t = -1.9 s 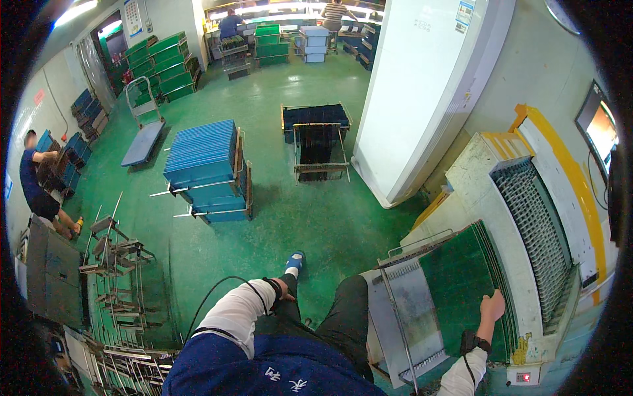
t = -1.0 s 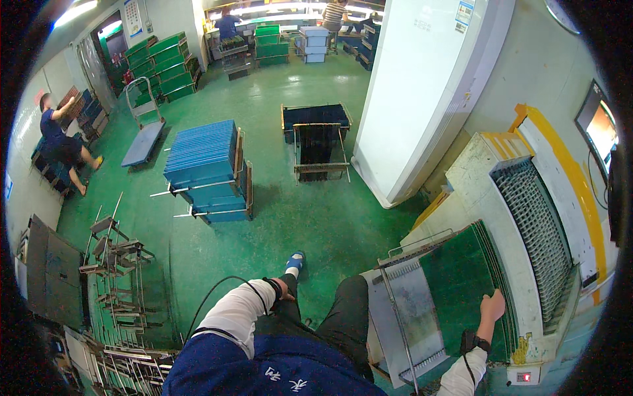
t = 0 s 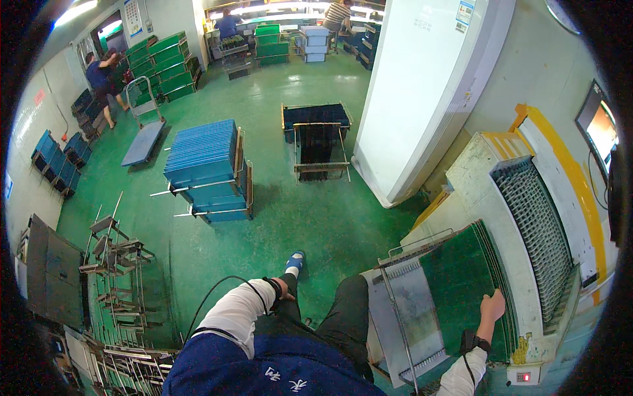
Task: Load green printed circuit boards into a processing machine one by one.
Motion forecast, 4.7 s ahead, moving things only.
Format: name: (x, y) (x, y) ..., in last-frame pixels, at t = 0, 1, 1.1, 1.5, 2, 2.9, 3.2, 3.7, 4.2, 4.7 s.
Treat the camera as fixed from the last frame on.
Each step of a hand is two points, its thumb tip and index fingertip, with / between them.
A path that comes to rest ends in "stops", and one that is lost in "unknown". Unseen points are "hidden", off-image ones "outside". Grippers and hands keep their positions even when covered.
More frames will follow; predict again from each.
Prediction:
green printed circuit board: (461, 289) (461, 289) (461, 289) (461, 289) (461, 289) (459, 286) (471, 288) (545, 263) (545, 239) (549, 222)
left hand: (292, 303)/(283, 290) (291, 303)/(284, 291) (291, 303)/(283, 291) (291, 304)/(279, 291) (294, 302)/(281, 290) (290, 304)/(280, 292) (290, 298)/(280, 292) (281, 301)/(280, 294) (284, 301)/(287, 293) (273, 299)/(286, 297)
right hand: (486, 298)/(495, 292) (487, 297)/(495, 292) (486, 296)/(495, 291) (486, 294)/(494, 291) (487, 297)/(495, 293) (485, 295)/(496, 289) (491, 294)/(499, 291) (567, 295)/(568, 290) (541, 276)/(542, 275) (542, 254)/(534, 256)

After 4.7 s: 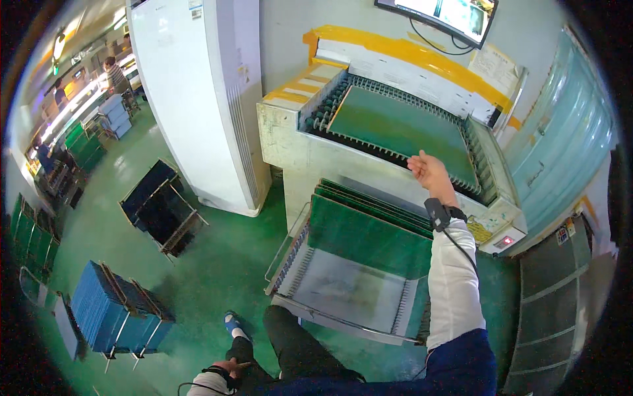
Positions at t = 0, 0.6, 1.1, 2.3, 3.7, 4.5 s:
right hand: (421, 150)/(413, 157) (394, 146)/(403, 137) (389, 174)/(394, 161) (393, 235)/(399, 224) (394, 229)/(399, 218) (393, 230)/(398, 218)

